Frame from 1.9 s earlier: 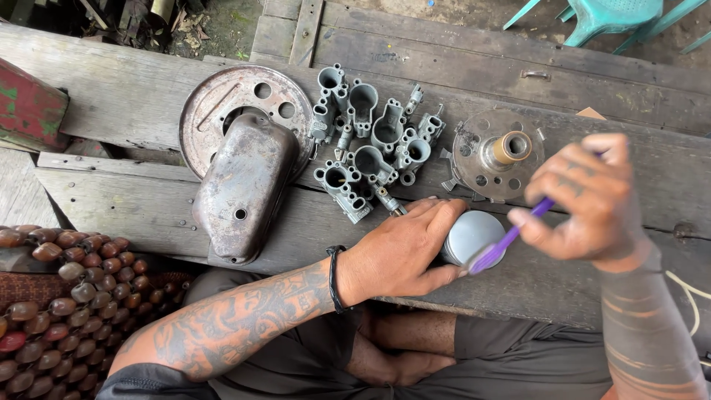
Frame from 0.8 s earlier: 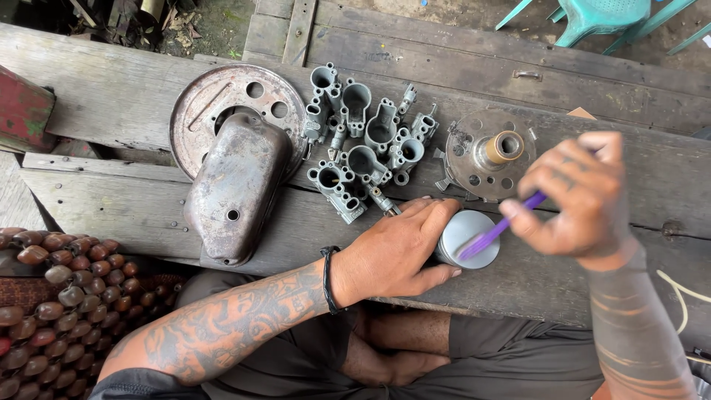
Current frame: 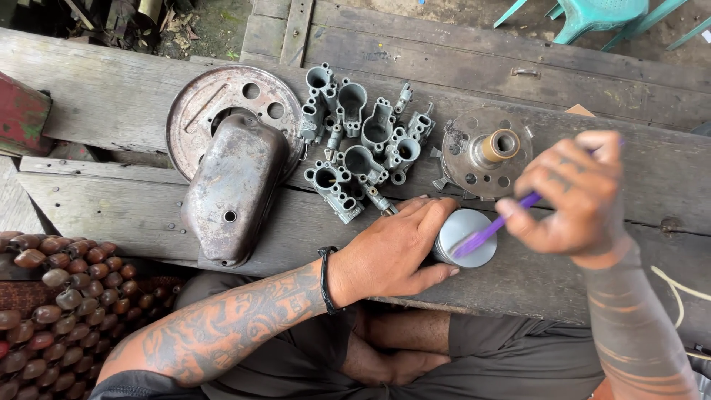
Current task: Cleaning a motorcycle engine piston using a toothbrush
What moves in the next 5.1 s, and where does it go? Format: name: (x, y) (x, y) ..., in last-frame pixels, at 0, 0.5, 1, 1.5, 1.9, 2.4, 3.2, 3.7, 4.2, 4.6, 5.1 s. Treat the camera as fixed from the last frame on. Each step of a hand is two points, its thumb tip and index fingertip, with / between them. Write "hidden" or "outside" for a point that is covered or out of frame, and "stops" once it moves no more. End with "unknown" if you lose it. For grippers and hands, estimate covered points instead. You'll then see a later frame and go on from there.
purple toothbrush: (523, 204) (514, 216) (535, 195) (545, 187) (540, 188) (517, 208) (513, 211) (511, 210) (537, 185) (536, 186) (532, 189)
right hand: (503, 194)/(525, 198) (491, 203)/(514, 207) (512, 184)/(535, 193) (523, 169)/(547, 186) (517, 176)/(538, 188) (497, 195)/(519, 203) (491, 199)/(514, 204) (490, 198)/(512, 202) (509, 178)/(529, 188) stops

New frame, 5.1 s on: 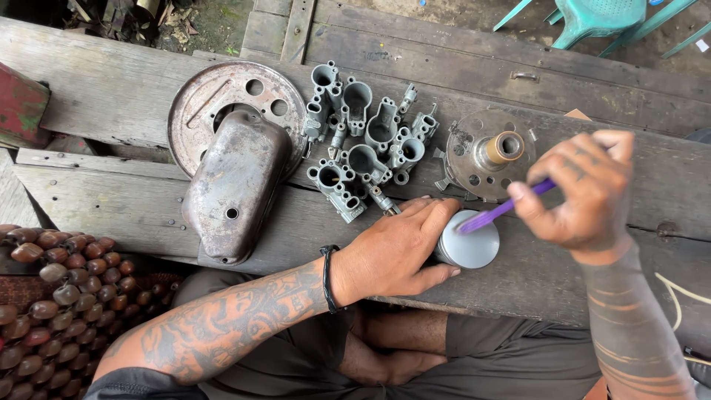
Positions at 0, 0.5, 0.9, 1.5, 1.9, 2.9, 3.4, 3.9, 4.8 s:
purple toothbrush: (534, 190) (509, 211) (512, 211) (526, 198) (533, 196) (526, 210) (510, 228) (519, 225) (544, 207)
right hand: (510, 180)/(532, 193) (486, 198)/(511, 203) (489, 199)/(512, 203) (498, 191)/(521, 199) (504, 187)/(527, 197) (504, 202)/(527, 204) (489, 221)/(512, 218) (496, 218)/(518, 217) (525, 201)/(540, 202)

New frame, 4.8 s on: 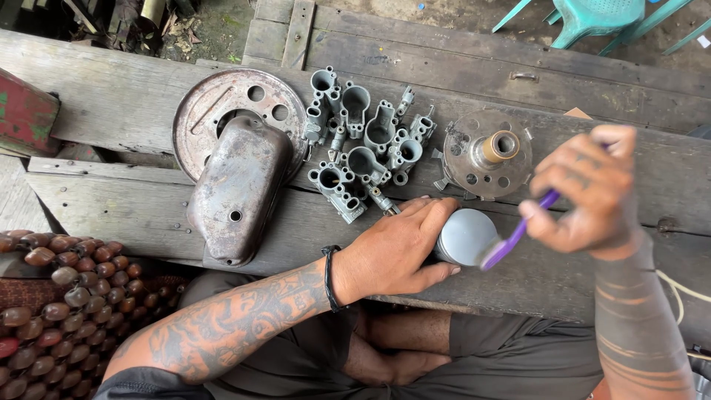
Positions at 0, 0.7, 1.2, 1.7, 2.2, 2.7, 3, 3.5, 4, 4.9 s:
purple toothbrush: (541, 207) (519, 223) (532, 211) (554, 196) (554, 192) (533, 210) (553, 193) (534, 208) (513, 224) (513, 225)
right hand: (522, 201)/(537, 202) (504, 215)/(518, 213) (514, 208)/(527, 207) (536, 194)/(549, 194) (535, 192)/(549, 193) (520, 204)/(531, 203) (535, 192)/(547, 194) (518, 206)/(528, 204) (497, 215)/(513, 216) (493, 215)/(513, 217)

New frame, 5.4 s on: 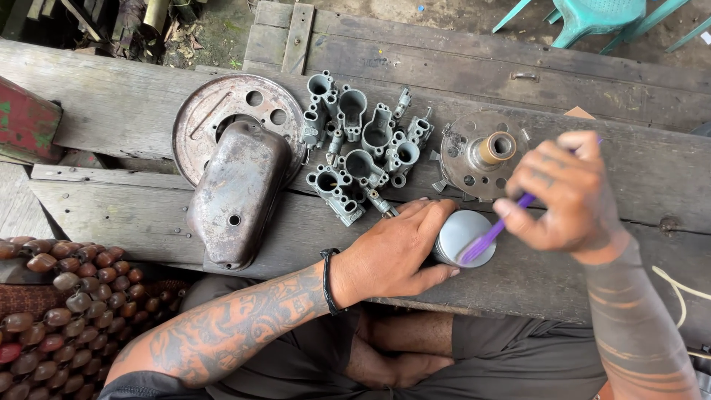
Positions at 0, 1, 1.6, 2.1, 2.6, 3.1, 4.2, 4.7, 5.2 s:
purple toothbrush: (520, 206) (541, 186) (516, 209) (527, 198) (535, 192) (520, 206) (542, 184) (524, 194) (507, 210)
right hand: (498, 198)/(515, 201) (516, 179)/(533, 185) (496, 199)/(512, 201) (507, 193)/(521, 194) (509, 189)/(524, 191) (500, 198)/(514, 199) (516, 174)/(535, 186) (499, 183)/(517, 192) (486, 196)/(507, 202)

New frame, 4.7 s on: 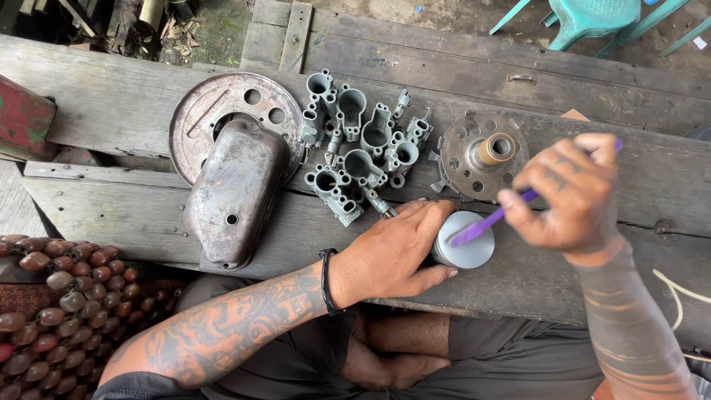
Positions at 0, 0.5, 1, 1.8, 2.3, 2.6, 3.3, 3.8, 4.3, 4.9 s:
purple toothbrush: (527, 197) (509, 213) (516, 207) (517, 207) (537, 189) (514, 210) (503, 221) (520, 203) (535, 189) (506, 214)
right hand: (502, 185)/(520, 195) (489, 198)/(509, 205) (493, 195)/(512, 202) (494, 196)/(512, 204) (508, 180)/(525, 193) (492, 199)/(511, 206) (482, 207)/(502, 211) (494, 193)/(515, 201) (507, 177)/(524, 190) (485, 201)/(503, 207)

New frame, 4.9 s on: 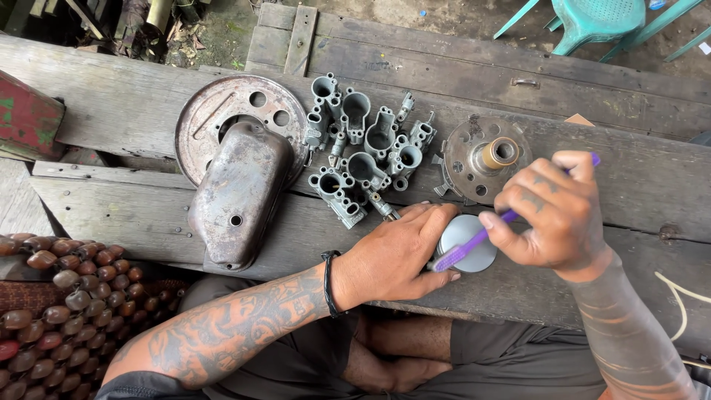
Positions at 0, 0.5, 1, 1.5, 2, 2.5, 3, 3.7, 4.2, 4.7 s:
purple toothbrush: (508, 217) (515, 210) (535, 192) (531, 194) (509, 216) (511, 217) (531, 197) (510, 217) (532, 196) (520, 207)
right hand: (486, 203)/(505, 209) (491, 198)/(510, 207) (507, 183)/(525, 195) (505, 185)/(521, 194) (488, 203)/(504, 207) (487, 205)/(504, 209) (502, 188)/(518, 196) (487, 207)/(502, 207) (502, 190)/(518, 198) (495, 199)/(510, 202)

